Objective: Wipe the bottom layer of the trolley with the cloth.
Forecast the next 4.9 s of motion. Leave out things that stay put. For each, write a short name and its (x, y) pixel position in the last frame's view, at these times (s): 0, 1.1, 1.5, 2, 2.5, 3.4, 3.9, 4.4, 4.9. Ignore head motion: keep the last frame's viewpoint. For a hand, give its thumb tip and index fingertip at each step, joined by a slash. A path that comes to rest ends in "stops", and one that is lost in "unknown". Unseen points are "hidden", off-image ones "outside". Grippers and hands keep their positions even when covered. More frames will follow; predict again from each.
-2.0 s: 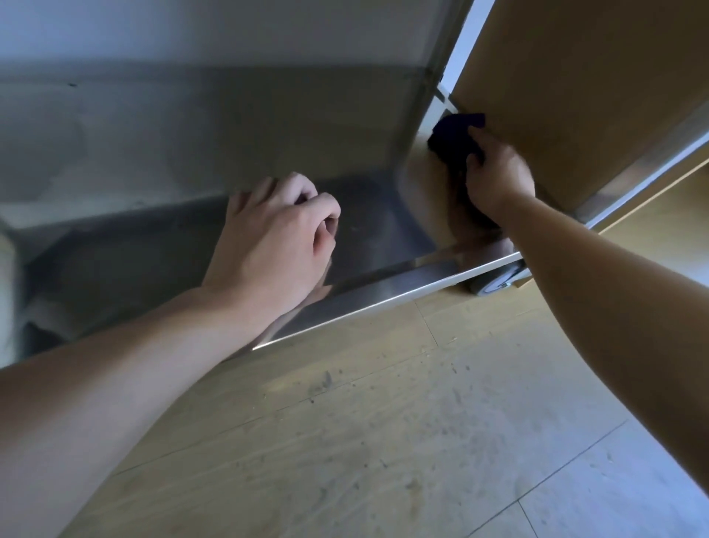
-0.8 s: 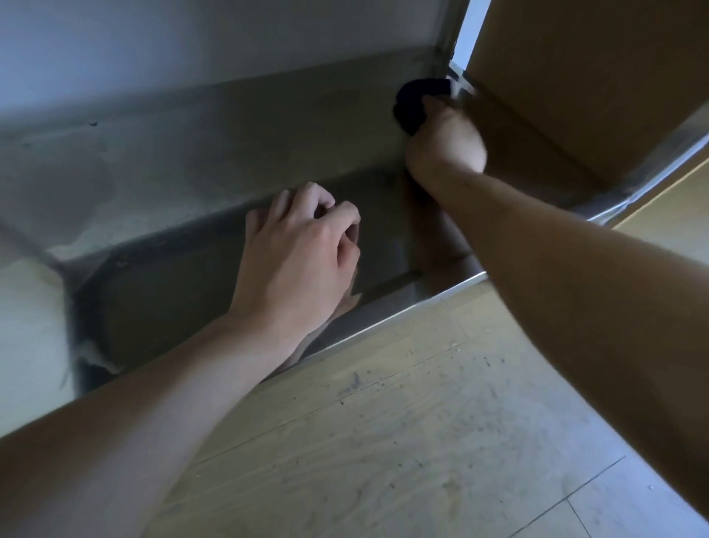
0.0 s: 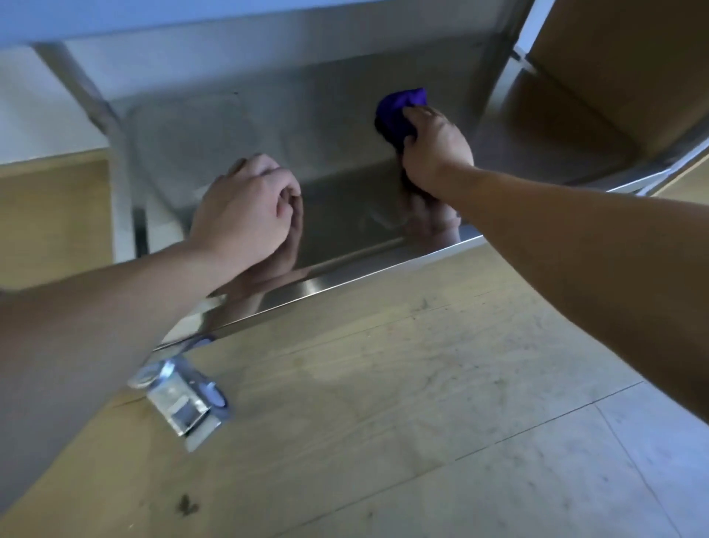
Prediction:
purple cloth: (401, 116) (287, 223) (290, 205) (291, 192) (301, 202) (438, 167) (567, 155) (535, 126) (401, 134)
left hand: (277, 199)/(295, 196) (229, 189)/(215, 178) (237, 175)/(219, 154) (241, 173)/(230, 151) (234, 230)/(262, 227) (367, 197)/(371, 192) (421, 196)/(427, 203) (393, 183)/(406, 184) (325, 173)/(328, 175)
right hand: (415, 136)/(405, 112) (274, 205)/(293, 205) (297, 190)/(289, 174) (300, 203)/(300, 159) (323, 150)/(324, 149) (441, 167)/(433, 140) (574, 151)/(570, 128) (526, 121)/(529, 99) (379, 131)/(374, 104)

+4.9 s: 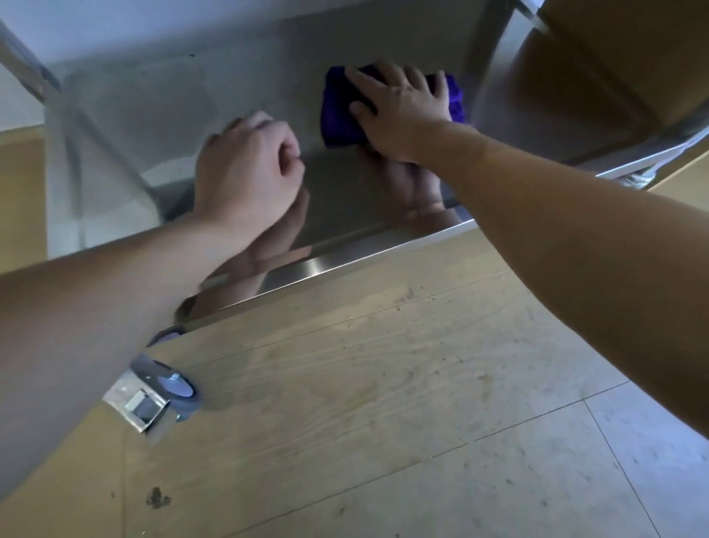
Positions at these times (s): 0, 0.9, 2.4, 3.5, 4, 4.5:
purple cloth: (382, 104) (301, 179) (286, 191) (292, 202) (291, 211) (454, 387)
left hand: (288, 153)/(294, 155) (255, 179)/(210, 221) (241, 212)/(209, 185) (188, 229)/(210, 203) (189, 208)/(202, 201) outside/(189, 514)
right hand: (355, 101)/(352, 68) (285, 142)/(319, 145) (303, 170)/(308, 154) (269, 181)/(329, 171) (270, 227)/(292, 176) (440, 431)/(486, 309)

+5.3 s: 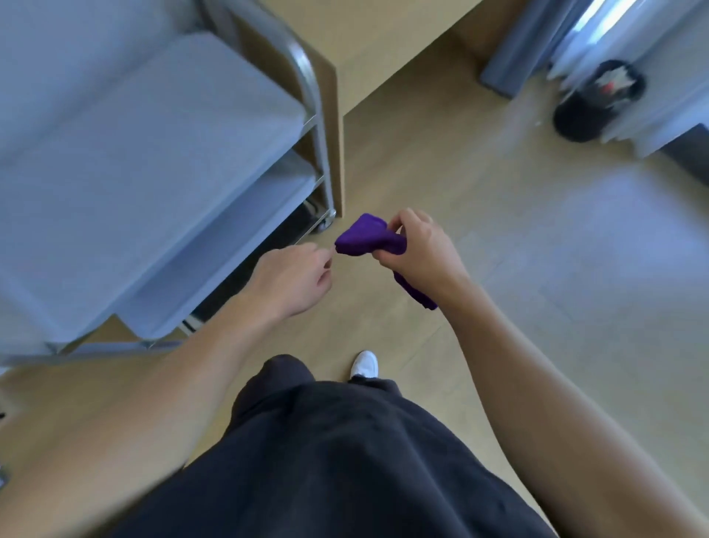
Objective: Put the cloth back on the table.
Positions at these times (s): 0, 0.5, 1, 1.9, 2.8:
purple cloth: (379, 242) (433, 119) outside (351, 5) outside
left hand: (330, 266)/(326, 265) (379, 126)/(375, 131) outside (321, 8)/(318, 11) (346, 16)/(335, 20)
right hand: (379, 252)/(393, 235) (429, 127)/(443, 113) outside outside (372, 7)/(358, 4)

